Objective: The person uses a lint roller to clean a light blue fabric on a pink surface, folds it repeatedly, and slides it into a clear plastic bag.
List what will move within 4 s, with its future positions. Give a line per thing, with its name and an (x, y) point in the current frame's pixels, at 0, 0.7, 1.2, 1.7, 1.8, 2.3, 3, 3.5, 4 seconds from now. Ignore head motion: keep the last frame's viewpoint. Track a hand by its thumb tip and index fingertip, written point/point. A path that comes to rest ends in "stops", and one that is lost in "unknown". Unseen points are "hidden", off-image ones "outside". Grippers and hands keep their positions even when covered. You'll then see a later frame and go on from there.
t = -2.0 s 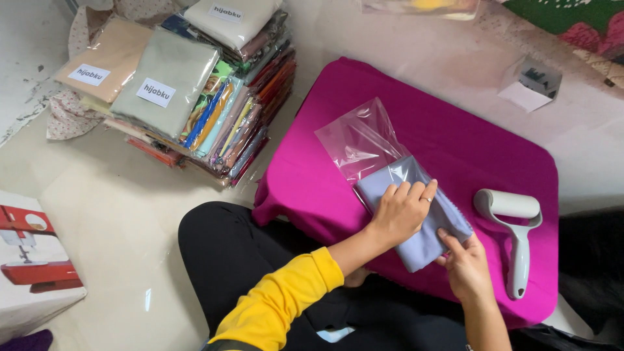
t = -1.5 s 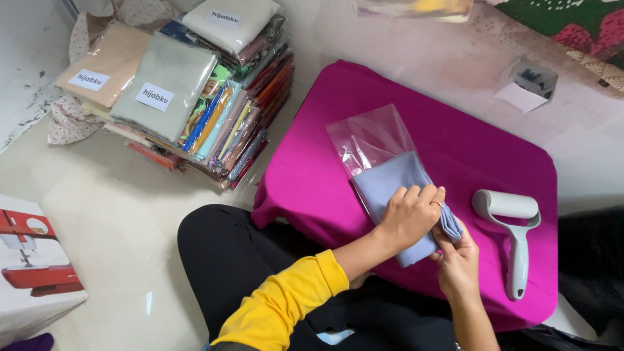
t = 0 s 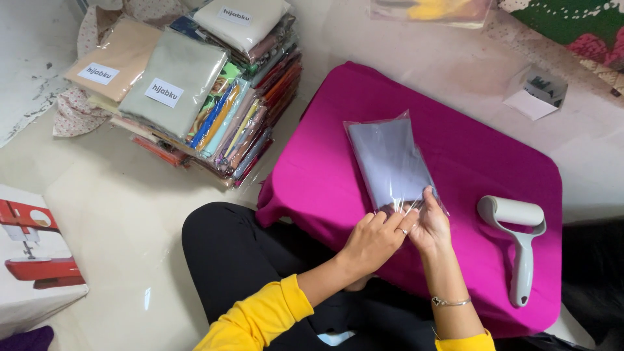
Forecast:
folded light blue fabric: (391, 166) (385, 167) (387, 169) (385, 168) (382, 165) (383, 165) (368, 155) (363, 174) (357, 185)
clear plastic bag: (394, 174) (396, 181) (396, 180) (393, 177) (391, 175) (393, 178) (379, 163) (383, 174) (374, 191)
left hand: (399, 224)/(410, 214) (405, 193)/(402, 178) (435, 194)/(424, 153) (456, 203)/(458, 194) (457, 203)/(462, 197) (403, 248)/(410, 224) (390, 180)/(391, 179) (422, 123)/(419, 109) (372, 186)/(364, 153)
right hand: (426, 189)/(411, 196) (420, 191)/(420, 189) (426, 199)/(427, 193) (427, 199)/(425, 194) (427, 198)/(425, 193) (420, 205)/(423, 199) (411, 201)/(412, 178) (431, 173)/(425, 168) (436, 211)/(424, 204)

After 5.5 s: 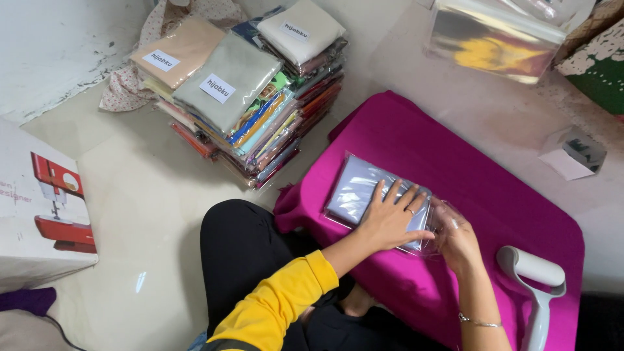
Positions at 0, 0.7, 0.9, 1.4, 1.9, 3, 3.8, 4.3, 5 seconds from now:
folded light blue fabric: (378, 202) (376, 189) (378, 184) (379, 176) (378, 177) (373, 180) (371, 182) (373, 183) (374, 187)
clear plastic bag: (392, 208) (392, 206) (392, 200) (392, 195) (393, 195) (384, 192) (382, 197) (382, 196) (384, 202)
white hijabku label card: hidden hidden hidden hidden hidden (488, 268) (403, 210) (396, 212) (379, 186)
left hand: (432, 233)/(426, 194) (428, 232)/(435, 204) (421, 230)/(437, 204) (420, 226)/(434, 196) (419, 224)/(434, 194) (413, 252)/(418, 257) (421, 253)/(432, 256) (422, 258)/(434, 256) (418, 267)/(431, 262)
right hand: (442, 206)/(433, 200) (510, 221)/(503, 221) (598, 180)/(589, 176) (579, 146)/(574, 143) (559, 155)/(567, 152) (489, 278)/(508, 256) (410, 233)/(415, 208) (401, 234)/(398, 215) (383, 209)/(384, 180)

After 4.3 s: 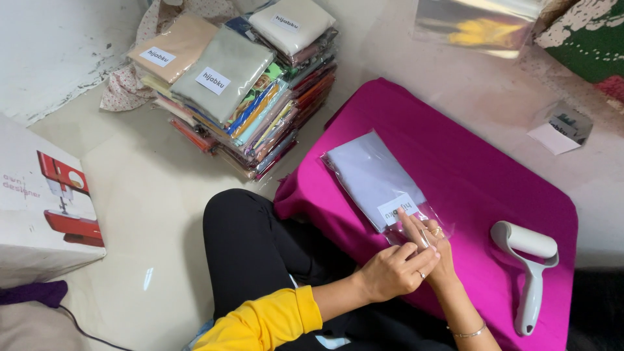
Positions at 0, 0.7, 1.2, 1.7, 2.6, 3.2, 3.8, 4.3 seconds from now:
folded light blue fabric: (373, 181) (375, 185) (379, 187) (379, 184) (383, 185) (392, 183) (397, 185) (398, 184)
clear plastic bag: (383, 194) (386, 200) (391, 203) (390, 201) (393, 203) (398, 200) (404, 200) (404, 200)
white hijabku label card: (398, 210) (379, 184) (376, 182) (371, 179) (378, 181) (383, 173) stops
left hand: (426, 256)/(438, 252) (422, 265)/(435, 259) (423, 270)/(439, 262) (425, 267)/(437, 260) (427, 267)/(437, 264) (428, 263)/(439, 260) (425, 263)/(438, 255) (422, 265)/(439, 249)
right hand: (404, 231)/(400, 213) (385, 206)/(384, 178) (380, 204)/(381, 187) (384, 197)/(378, 184) (386, 193)/(388, 194) (389, 193)/(389, 191) (402, 196)/(391, 180) (399, 202)/(396, 179)

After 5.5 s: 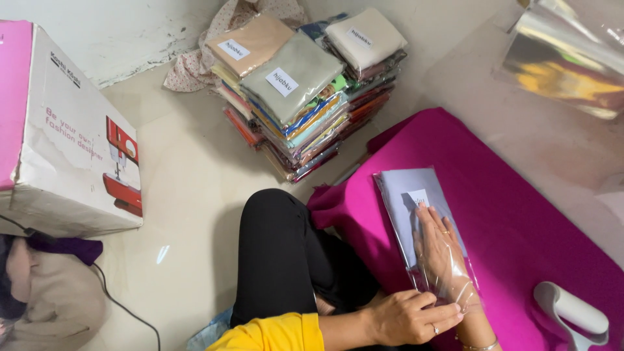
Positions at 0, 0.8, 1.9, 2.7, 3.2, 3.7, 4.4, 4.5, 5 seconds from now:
folded light blue fabric: (419, 214) (420, 218) (426, 219) (429, 238) (414, 243) stops
clear plastic bag: (426, 238) (427, 243) (431, 243) (451, 222) (425, 226) stops
left hand: (449, 312)/(461, 314) (447, 316)/(462, 319) (416, 269)/(432, 263) (449, 183)/(452, 176) (428, 179)/(425, 170) (421, 180)/(422, 170) (419, 175)/(423, 167) (418, 174)/(422, 166) (420, 181)/(424, 171)
right hand: (418, 235)/(417, 214) (413, 235)/(414, 209) (469, 323)/(464, 296) (502, 227)/(503, 226) (474, 218)/(476, 214) (462, 223)/(465, 216) (470, 220)/(473, 211) stops

